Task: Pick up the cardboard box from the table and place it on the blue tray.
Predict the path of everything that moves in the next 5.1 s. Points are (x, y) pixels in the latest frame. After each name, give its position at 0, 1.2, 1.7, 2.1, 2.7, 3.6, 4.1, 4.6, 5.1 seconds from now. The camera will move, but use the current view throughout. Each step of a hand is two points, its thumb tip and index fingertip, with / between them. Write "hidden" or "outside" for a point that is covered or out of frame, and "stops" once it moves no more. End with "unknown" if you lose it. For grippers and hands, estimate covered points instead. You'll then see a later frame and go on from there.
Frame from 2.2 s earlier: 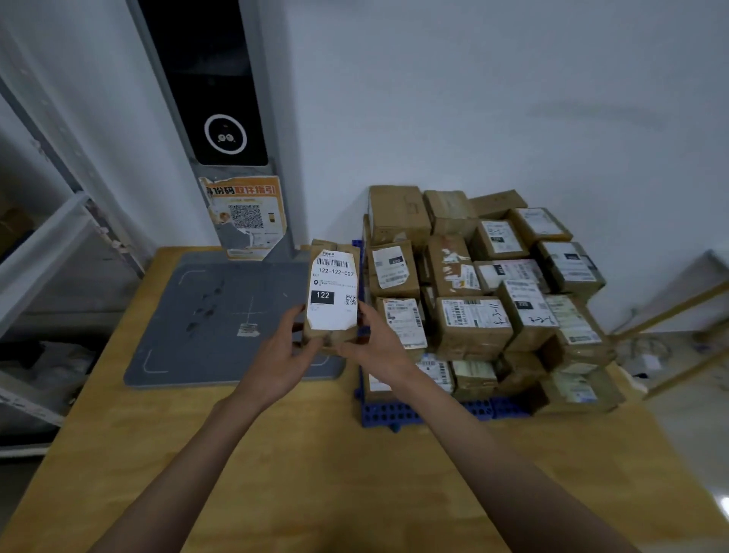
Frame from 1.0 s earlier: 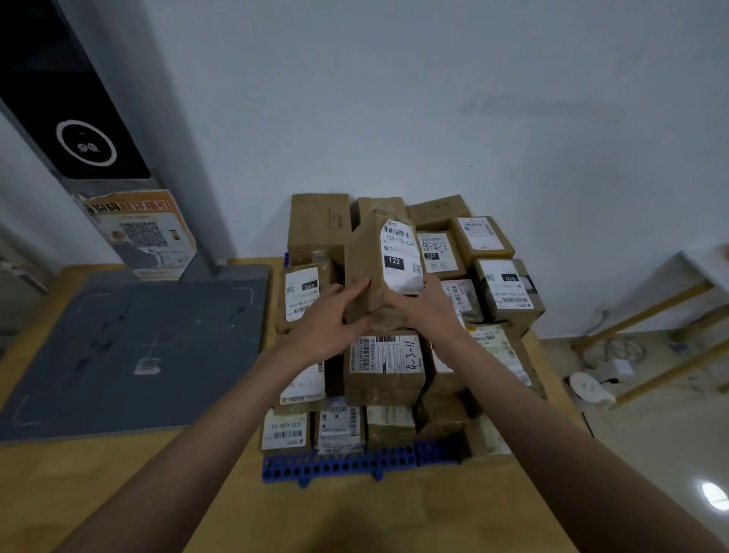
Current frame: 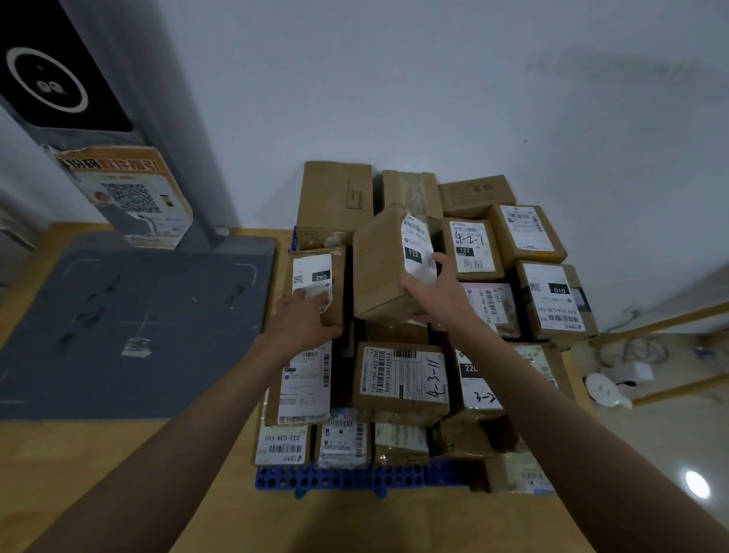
cardboard box with 122 label: (393, 263) (384, 280) stops
small taped box with pale green label: (401, 442) (401, 442) (401, 442) (401, 442) (403, 446) (407, 466) (402, 469) stops
small plain brown taped box: (461, 439) (461, 439) (461, 439) (461, 439) (461, 439) (461, 439) (461, 446) (463, 462) (467, 472)
left hand: (341, 328)/(325, 291) (338, 341)/(325, 296) (287, 423)/(268, 379) (327, 518)/(313, 479) (393, 486)/(382, 446) (410, 524)/(376, 457) (455, 503)/(439, 450) (465, 533)/(444, 450) (468, 546)/(444, 460)
right hand: (400, 276)/(430, 255) (409, 302)/(426, 285) (390, 439)/(394, 431) (405, 501)/(417, 465) (408, 478)/(427, 433) (425, 517)/(431, 459) (488, 499)/(486, 463) (491, 511)/(488, 461) (496, 531)/(491, 474)

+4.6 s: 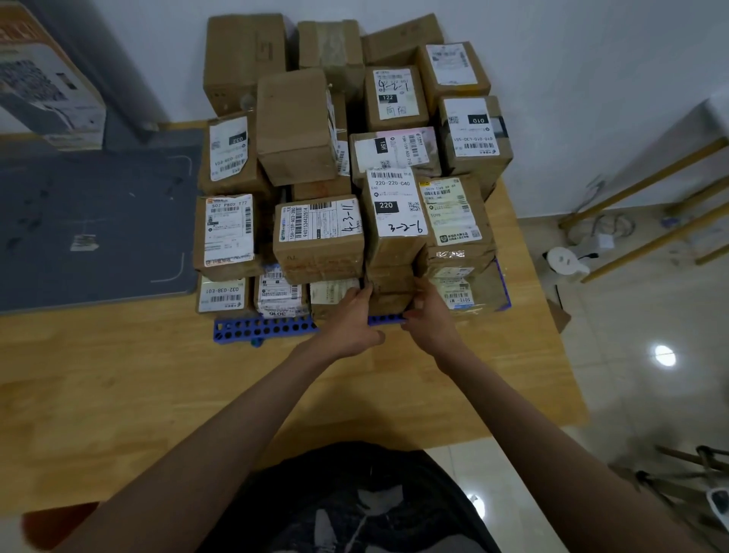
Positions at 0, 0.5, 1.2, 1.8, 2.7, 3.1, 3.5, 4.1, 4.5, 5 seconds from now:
small box with red-trimmed white label: (227, 234) (227, 234) (227, 234) (227, 234) (227, 234) (227, 234) (227, 234) (227, 234) (227, 234) (223, 252)
flat box with pale 032 label: (223, 295) (223, 295) (223, 295) (223, 295) (223, 295) (229, 291) (237, 308) (241, 307) (246, 310) (252, 310)
left hand: (384, 335)/(369, 279) (385, 343)/(369, 287) (310, 338)/(302, 300) (264, 323)/(262, 299) (240, 333)/(230, 308) (210, 332)/(213, 292) (210, 351)/(211, 302) (212, 323)/(202, 283) (217, 317)/(210, 269) (214, 311)/(210, 266)
right hand: (410, 320)/(409, 284) (413, 334)/(412, 294) (334, 338)/(341, 323) (281, 311)/(295, 301) (272, 323)/(286, 303) (228, 318)/(225, 303) (230, 334)/(227, 318) (244, 313)/(260, 293) (214, 310)/(239, 280) (236, 300)/(240, 277)

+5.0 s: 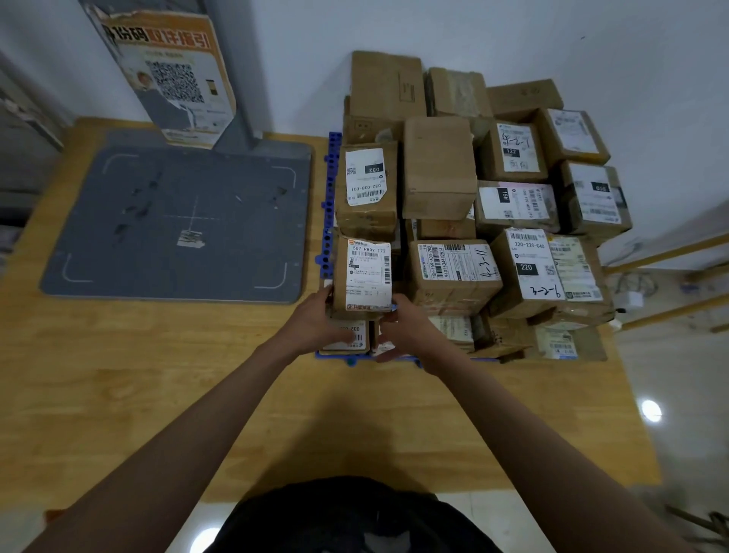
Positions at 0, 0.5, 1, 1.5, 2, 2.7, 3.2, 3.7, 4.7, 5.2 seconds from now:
small box with red-trimmed white label: (364, 277) (367, 264) (366, 258) (367, 256) (362, 253) (365, 240) stops
left hand: (356, 334)/(347, 288) (360, 320)/(352, 275) (359, 266)/(346, 250) (355, 253)/(348, 240) (346, 237)/(330, 230) (345, 236)/(335, 244) (340, 219)/(335, 237) (354, 224)/(357, 230) (354, 230)/(358, 236) (354, 232)/(360, 239)
right hand: (379, 327)/(378, 304) (372, 322)/(373, 295) (423, 232)/(414, 241) (378, 248)/(387, 245) (335, 252)/(371, 223) (367, 239)/(374, 215) (383, 215)/(408, 229) (370, 223)/(388, 235) (369, 227)/(379, 235) (366, 222)/(376, 240)

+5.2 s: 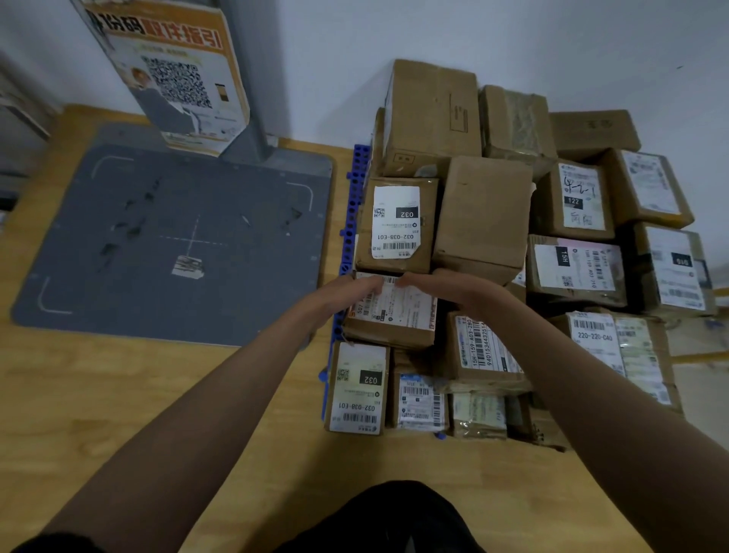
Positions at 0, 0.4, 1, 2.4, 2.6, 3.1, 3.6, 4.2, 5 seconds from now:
left hand: (380, 292)/(385, 296) (383, 294)/(388, 299) (385, 248)/(384, 261) (391, 236)/(367, 243) (398, 226)/(360, 221) (512, 301)/(497, 289) (574, 393)/(556, 369) (492, 441)/(477, 443) (375, 437)/(377, 389)
right hand: (395, 281)/(403, 296) (395, 285)/(408, 294) (399, 290)/(410, 300) (417, 282)/(437, 295) (439, 275)/(458, 291) (558, 336)/(561, 337) (639, 394)/(629, 371) (557, 475)/(550, 454) (518, 487)/(516, 472)

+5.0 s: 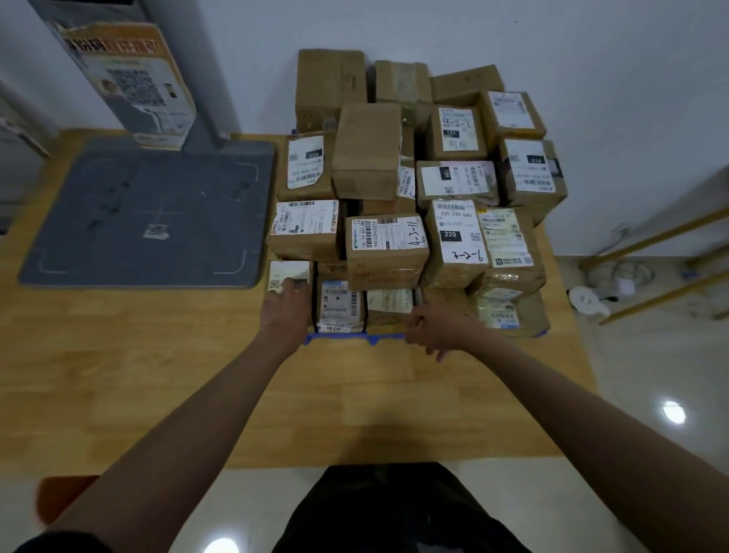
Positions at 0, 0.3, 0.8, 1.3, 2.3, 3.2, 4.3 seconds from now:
left hand: (297, 324)/(298, 289) (342, 321)/(336, 302) (519, 350)/(504, 329) (594, 271)/(586, 260) (537, 192)/(531, 150) (522, 125)/(522, 98) (511, 139)/(510, 107)
right hand: (405, 337)/(409, 332) (459, 343)/(460, 336) (576, 348)/(573, 338) (566, 299)/(557, 280) (537, 225)/(529, 198) (536, 165)/(536, 154) (510, 160)/(506, 139)

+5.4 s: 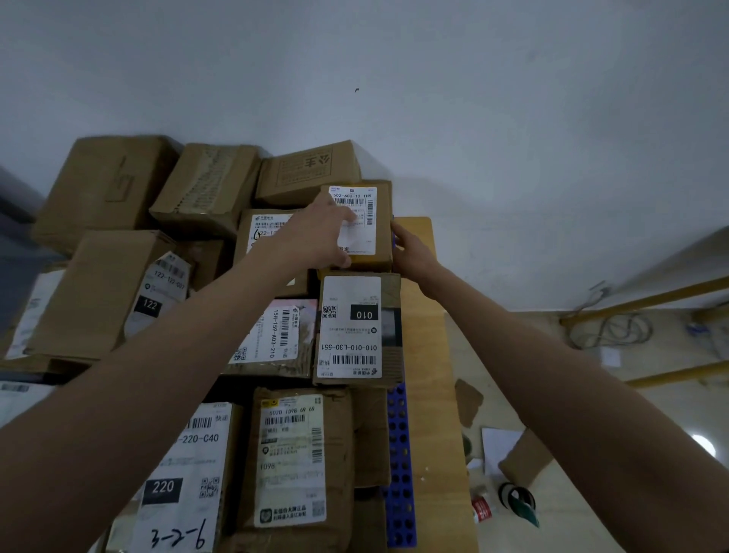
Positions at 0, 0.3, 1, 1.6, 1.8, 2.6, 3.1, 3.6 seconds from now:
left hand: (351, 262)/(355, 211) (355, 259)/(359, 210) (335, 275)/(330, 233) (338, 342)/(324, 283) (338, 339)/(325, 287) (87, 523)/(63, 545) (97, 522)/(126, 458) (69, 524)/(119, 459)
right hand: (385, 246)/(387, 217) (387, 239)/(393, 209) (396, 278)/(406, 294) (383, 308)/(390, 313) (395, 309)/(406, 288) (281, 493)/(293, 431) outside/(181, 455) (198, 517)/(186, 437)

